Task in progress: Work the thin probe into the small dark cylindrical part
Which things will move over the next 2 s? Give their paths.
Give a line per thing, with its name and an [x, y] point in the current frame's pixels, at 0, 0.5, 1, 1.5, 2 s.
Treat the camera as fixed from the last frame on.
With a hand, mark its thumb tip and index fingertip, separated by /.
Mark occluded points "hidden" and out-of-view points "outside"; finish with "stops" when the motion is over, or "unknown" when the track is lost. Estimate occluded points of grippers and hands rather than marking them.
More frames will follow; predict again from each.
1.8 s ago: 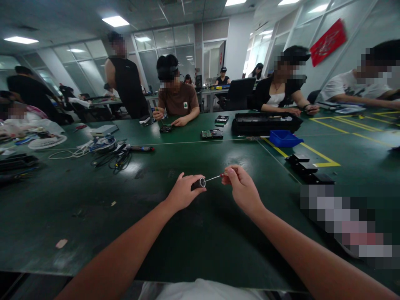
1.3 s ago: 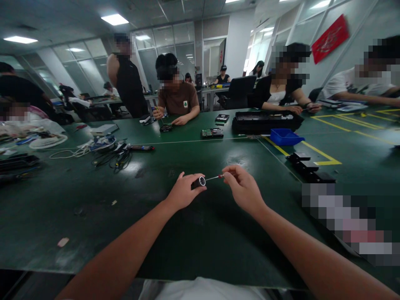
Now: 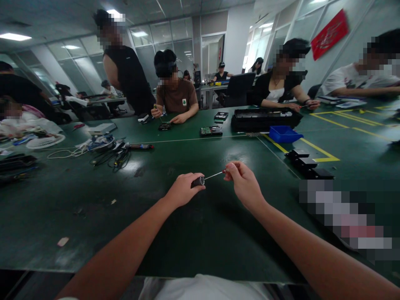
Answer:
left hand: [205, 187]/[205, 178] [207, 189]/[207, 173] [207, 190]/[208, 177] [208, 191]/[209, 178] [200, 180]/[202, 171]
right hand: [229, 164]/[225, 168] [224, 169]/[222, 172] [224, 170]/[222, 173] [223, 171]/[220, 174] [227, 167]/[225, 171]

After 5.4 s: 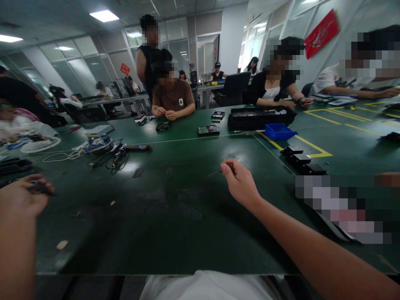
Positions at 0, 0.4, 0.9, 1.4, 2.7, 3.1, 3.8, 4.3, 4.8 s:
dark cylinder with silver rim: hidden [173, 174] [202, 182] [198, 181] [197, 180] [198, 180] [199, 184] [191, 175] [202, 189]
right hand: [224, 165]/[221, 168] [226, 163]/[224, 166] [226, 166]/[223, 168] [220, 172]/[218, 172] [223, 165]/[220, 169] [229, 160]/[225, 167] [220, 170]/[218, 173] [223, 166]/[221, 170] [224, 165]/[222, 169]

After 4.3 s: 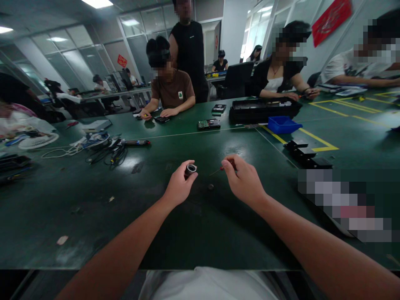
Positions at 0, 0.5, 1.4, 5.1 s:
dark cylinder with silver rim: [190, 170] [202, 184] [191, 177] hidden
small round insert: [211, 186] [209, 183] [194, 176] hidden
left hand: [196, 173]/[195, 162] [210, 188]/[211, 182] [201, 180]/[199, 181] unknown

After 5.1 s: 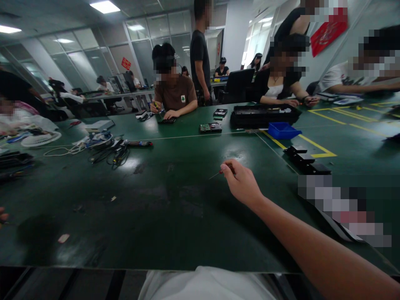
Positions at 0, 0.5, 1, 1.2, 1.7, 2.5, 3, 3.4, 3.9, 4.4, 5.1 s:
dark cylinder with silver rim: hidden hidden hidden [135, 166] [203, 180] [198, 177] stops
right hand: [222, 165]/[221, 169] [223, 165]/[221, 169] [224, 165]/[221, 168] [224, 165]/[222, 168] [228, 163]/[226, 163] [220, 169]/[222, 172] [225, 167]/[220, 161] [223, 168]/[219, 162] [222, 168]/[219, 170] [231, 158]/[227, 165] [226, 163]/[223, 167]

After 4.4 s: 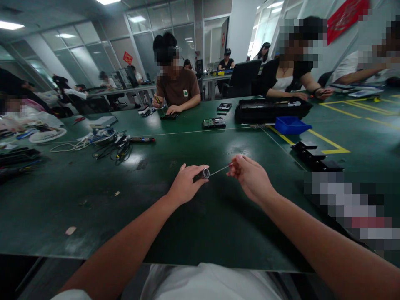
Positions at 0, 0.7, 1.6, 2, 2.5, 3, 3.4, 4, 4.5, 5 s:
thin metal probe with red handle: [229, 165] [224, 166] [222, 171] [221, 171] [221, 171] [220, 171] [223, 171] [223, 168] stops
right hand: [236, 154]/[231, 161] [230, 159]/[227, 163] [224, 165]/[221, 172] [222, 169]/[219, 164] [222, 169]/[217, 163] [222, 170]/[217, 163] [223, 168]/[220, 161] [224, 166]/[224, 164] [232, 156]/[229, 162] [231, 158]/[228, 163]

